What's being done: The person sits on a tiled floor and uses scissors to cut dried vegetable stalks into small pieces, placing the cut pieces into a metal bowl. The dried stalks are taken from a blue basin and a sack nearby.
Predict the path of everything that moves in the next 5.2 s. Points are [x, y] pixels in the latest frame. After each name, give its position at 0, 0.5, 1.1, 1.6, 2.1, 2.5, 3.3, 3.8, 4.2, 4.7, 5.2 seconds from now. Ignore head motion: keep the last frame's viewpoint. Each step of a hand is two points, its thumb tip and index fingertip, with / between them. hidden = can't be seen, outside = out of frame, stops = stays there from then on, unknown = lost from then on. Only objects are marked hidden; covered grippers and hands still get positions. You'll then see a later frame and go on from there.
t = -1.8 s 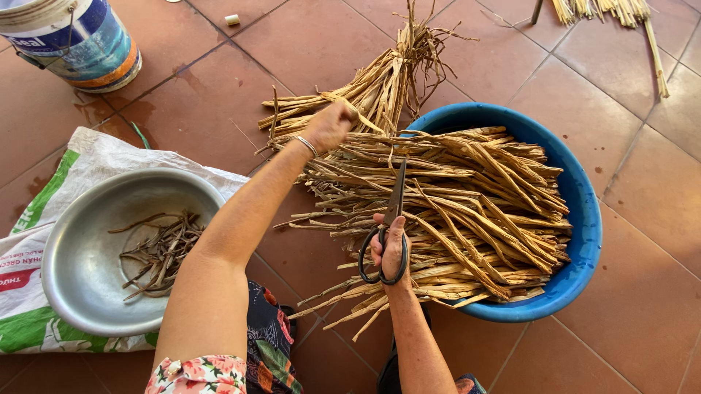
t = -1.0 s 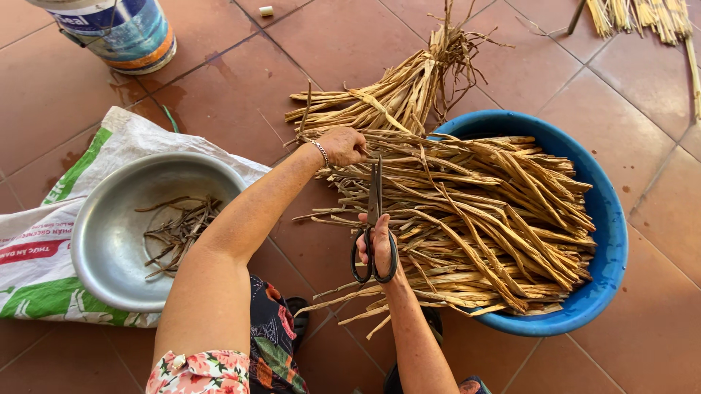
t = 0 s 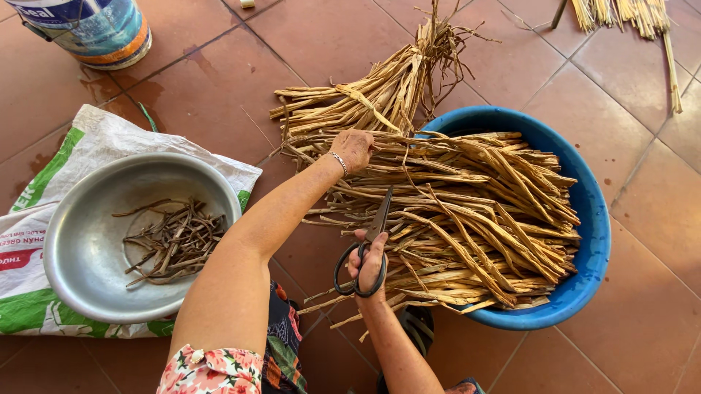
black-handled metal scissors: [370, 242] [372, 232] [385, 216] [384, 215] [381, 216] [382, 222] [364, 232] [358, 248] [361, 246] [353, 262] [350, 255]
left hand: [370, 153]/[368, 147] [378, 154]/[376, 148] [378, 160]/[383, 155] [375, 167]/[378, 167] [381, 171]/[381, 168] [339, 136]/[344, 140] [317, 199]/[321, 192] [341, 178]/[342, 175] [340, 204]/[338, 201] [336, 170]/[334, 168] [346, 198]/[343, 191]
right hand: [385, 235]/[356, 234] [386, 233]/[358, 224] [396, 213]/[367, 213] [401, 210]/[365, 209] [402, 212]/[364, 207] [400, 219]/[366, 214] [377, 227]/[348, 225] [372, 240]/[343, 243] [378, 240]/[346, 240] [369, 255]/[340, 252] [358, 254]/[338, 249]

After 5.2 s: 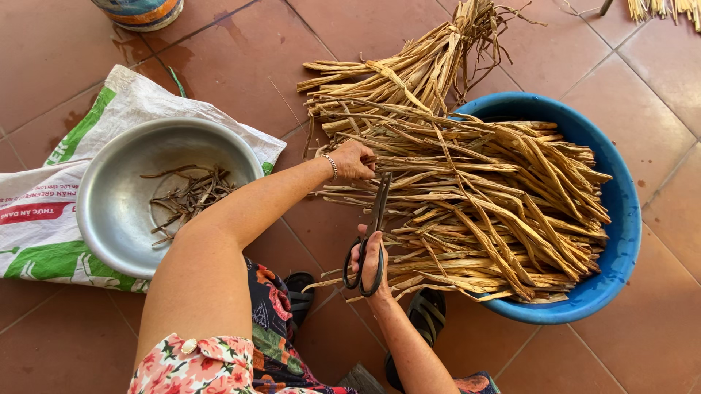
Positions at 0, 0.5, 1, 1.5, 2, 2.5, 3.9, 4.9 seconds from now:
black-handled metal scissors: [371, 234] [384, 232] [407, 224] [387, 225] [370, 242] [371, 242] [375, 218] [372, 231]
left hand: [371, 176]/[369, 169] [373, 162]/[375, 154] [417, 155]/[415, 151] [365, 162]/[364, 155] [366, 170]/[365, 167] [383, 171]/[380, 164] [370, 168]/[361, 172] [361, 167]/[353, 167]
right hand: [381, 234]/[359, 227] [391, 228]/[367, 228] [422, 223]/[394, 213] [401, 224]/[373, 216] [384, 238]/[358, 234] [384, 239]/[358, 235] [382, 217]/[360, 215] [381, 228]/[361, 221]

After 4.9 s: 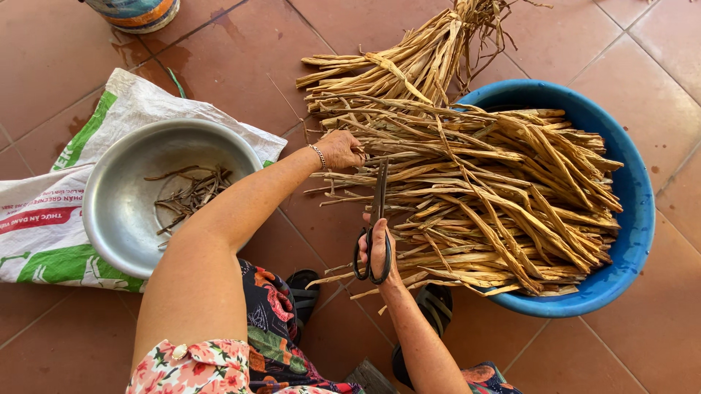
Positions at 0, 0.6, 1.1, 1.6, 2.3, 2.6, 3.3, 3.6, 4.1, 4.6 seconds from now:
black-handled metal scissors: [376, 224] [379, 216] [358, 221] [321, 230] [308, 220] [328, 209] [347, 219] [352, 210] [362, 212] [358, 204]
thin brown stalk piece: [312, 129] [312, 129] [312, 129] [295, 153] [249, 147] hidden hidden hidden hidden hidden
left hand: [363, 161]/[355, 161] [313, 155]/[313, 151] [248, 179]/[239, 163] [317, 150]/[311, 148] [289, 155]/[283, 149] [221, 189]/[232, 178] [341, 155]/[341, 149] [342, 156]/[342, 152] [344, 143]/[341, 126] [346, 143]/[343, 141]
right hand: [385, 222]/[365, 215] [387, 212]/[364, 214] [362, 216]/[342, 218] [334, 215]/[307, 227] [315, 209]/[293, 222] [336, 203]/[315, 206] [358, 212]/[335, 213] [362, 205]/[341, 203] [367, 206]/[348, 210] [367, 198]/[346, 197]

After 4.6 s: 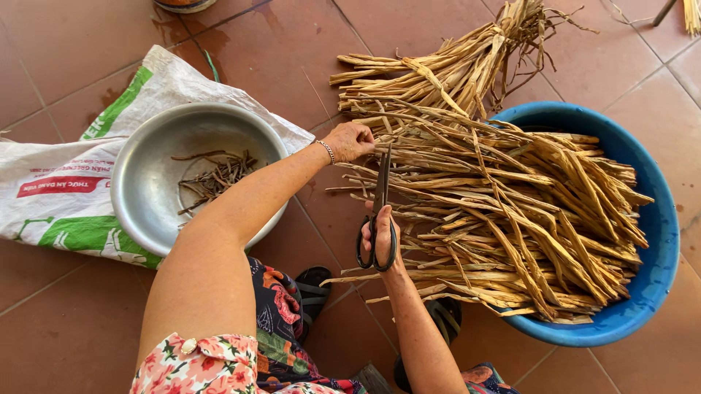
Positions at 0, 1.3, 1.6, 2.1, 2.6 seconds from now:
black-handled metal scissors: [379, 211] [384, 230] [378, 226] [385, 215] [381, 221]
left hand: [373, 148]/[369, 145] [359, 152]/[361, 148] [373, 150]/[373, 150] [375, 167]/[375, 162] [345, 119]/[348, 121]
right hand: [390, 208]/[366, 203] [393, 223]/[371, 222] [381, 224]/[370, 215] [392, 211]/[370, 210] [387, 212]/[369, 217]

